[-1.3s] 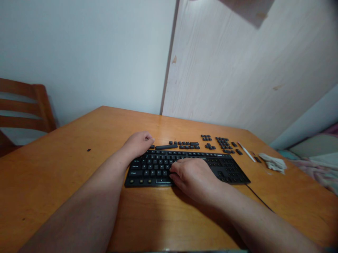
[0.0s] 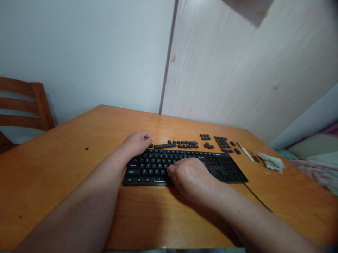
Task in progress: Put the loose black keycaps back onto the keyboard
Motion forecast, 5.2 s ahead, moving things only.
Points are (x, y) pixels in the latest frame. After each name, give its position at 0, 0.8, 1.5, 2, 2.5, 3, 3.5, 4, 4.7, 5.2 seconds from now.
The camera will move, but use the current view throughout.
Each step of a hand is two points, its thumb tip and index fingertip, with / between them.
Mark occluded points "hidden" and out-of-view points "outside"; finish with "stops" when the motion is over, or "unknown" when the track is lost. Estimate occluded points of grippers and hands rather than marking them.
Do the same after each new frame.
left hand: (153, 140)/(150, 143) (153, 140)/(150, 143) (153, 140)/(150, 143) (152, 138)/(150, 142) (146, 125)/(145, 134) stops
right hand: (176, 177)/(175, 181) (176, 179)/(174, 182) (179, 179)/(180, 185) (178, 178)/(181, 185) (179, 179)/(183, 186) (182, 165)/(180, 170) (176, 143)/(175, 143) (171, 143)/(170, 143) stops

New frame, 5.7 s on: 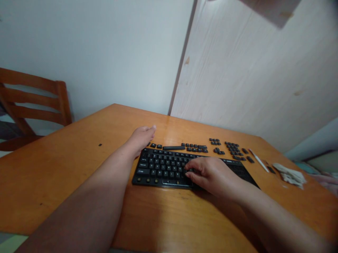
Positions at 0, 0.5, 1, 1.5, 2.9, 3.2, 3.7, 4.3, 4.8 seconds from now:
small black keycap: (187, 171) (184, 174) stops
right hand: (190, 175)/(188, 176) (188, 179)/(186, 180) (187, 179)/(187, 182) (190, 182)/(192, 187) (190, 184)/(192, 191) (190, 185)/(191, 190) (197, 184)/(189, 185) (195, 185)/(192, 189) (196, 183)/(192, 189)

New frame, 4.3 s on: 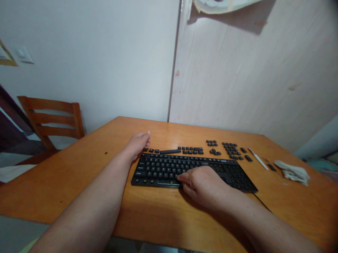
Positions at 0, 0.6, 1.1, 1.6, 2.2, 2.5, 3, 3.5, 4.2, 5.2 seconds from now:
left hand: (151, 133)/(150, 140) (151, 133)/(150, 140) (152, 134)/(151, 142) (156, 136)/(152, 143) (167, 144)/(161, 149) (172, 147)/(170, 154) (171, 150)/(171, 150) (170, 150)/(170, 149) (172, 152)/(171, 152) (159, 132)/(160, 138)
right hand: (187, 183)/(185, 188) (187, 182)/(185, 188) (191, 171)/(183, 173) (207, 148)/(203, 148) (210, 149)/(207, 149) (220, 146)/(216, 146) (225, 147)/(220, 147) (228, 146)/(223, 146) (228, 148)/(224, 150) (227, 149)/(223, 150)

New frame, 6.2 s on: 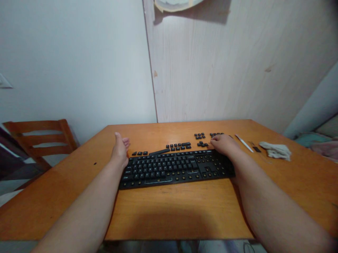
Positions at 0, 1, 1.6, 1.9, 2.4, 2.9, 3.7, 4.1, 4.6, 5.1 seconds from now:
left hand: (115, 134)/(131, 139) (112, 134)/(130, 136) (119, 134)/(133, 139) (121, 133)/(134, 139) stops
right hand: (212, 142)/(211, 144) (221, 130)/(219, 133) (201, 131)/(199, 133) (182, 143)/(182, 145) (171, 146)/(171, 146) stops

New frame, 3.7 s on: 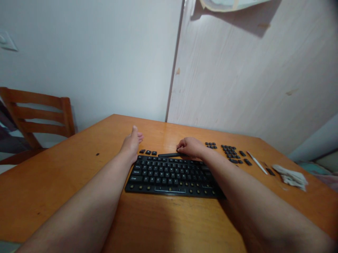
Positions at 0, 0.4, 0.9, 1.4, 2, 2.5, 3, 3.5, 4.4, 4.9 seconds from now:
small black keycap: (178, 150) (178, 150) (178, 150) (179, 150) (179, 150) (180, 152) (182, 179) (183, 182) stops
right hand: (180, 151)/(178, 151) (180, 151)/(178, 151) (180, 151)/(179, 151) (180, 151)/(180, 151) (180, 151)/(179, 150) (182, 153)/(181, 153) (187, 182)/(183, 181) (186, 184)/(183, 184) (186, 185)/(184, 187) (186, 184)/(185, 187)

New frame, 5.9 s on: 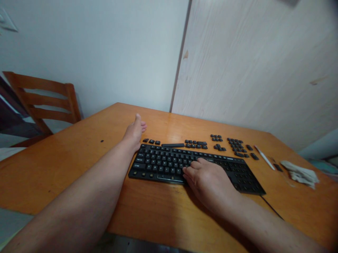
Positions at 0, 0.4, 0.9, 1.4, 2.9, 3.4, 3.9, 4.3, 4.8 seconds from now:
right hand: (189, 175)/(190, 182) (197, 187)/(183, 171) (196, 189)/(183, 171) (195, 188)/(182, 172) (191, 183)/(190, 187) (191, 184)/(190, 188) (191, 184)/(189, 186) (194, 181)/(190, 184) (194, 180)/(190, 183)

